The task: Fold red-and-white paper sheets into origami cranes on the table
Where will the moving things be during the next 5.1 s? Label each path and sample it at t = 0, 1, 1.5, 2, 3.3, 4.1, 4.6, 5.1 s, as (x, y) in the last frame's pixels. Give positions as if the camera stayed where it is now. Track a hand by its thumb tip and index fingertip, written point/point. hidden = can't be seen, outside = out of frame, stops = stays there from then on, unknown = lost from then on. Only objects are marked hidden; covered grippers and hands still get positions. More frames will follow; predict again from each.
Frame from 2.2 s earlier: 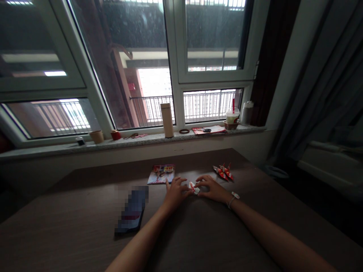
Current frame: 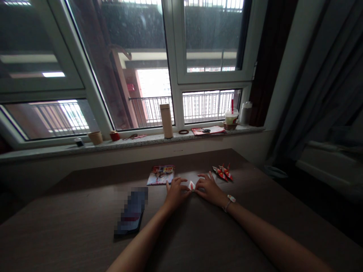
right hand: (196, 191)/(195, 193) (194, 186)/(193, 188) (193, 186)/(193, 188) (193, 186)/(194, 188) (194, 189)/(193, 187) (196, 189)/(193, 187) (196, 189)/(192, 184) (197, 189)/(192, 183)

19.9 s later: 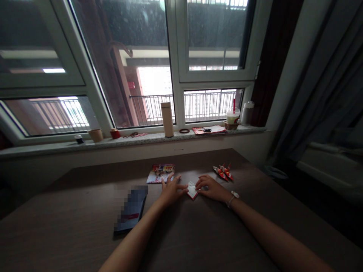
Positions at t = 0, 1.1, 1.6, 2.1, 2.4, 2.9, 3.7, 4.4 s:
right hand: (198, 192)/(195, 192) (198, 185)/(196, 188) (198, 191)/(197, 188) (197, 186)/(197, 187) (198, 187)/(194, 184) stops

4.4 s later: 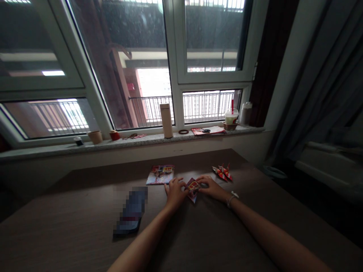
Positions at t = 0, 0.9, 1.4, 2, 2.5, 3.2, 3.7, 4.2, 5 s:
left hand: (188, 190)/(188, 189) (190, 191)/(188, 189) (192, 196)/(188, 187) (192, 197)/(188, 186) (193, 197)/(188, 187) (193, 197)/(188, 187) (190, 186)/(191, 182) (188, 183)/(190, 184) (190, 187)/(190, 186)
right hand: (197, 190)/(195, 185) (195, 191)/(194, 187) (196, 191)/(195, 186) (196, 188)/(196, 188) (196, 188)/(197, 188) (196, 185)/(196, 185) (195, 189)/(195, 191) stops

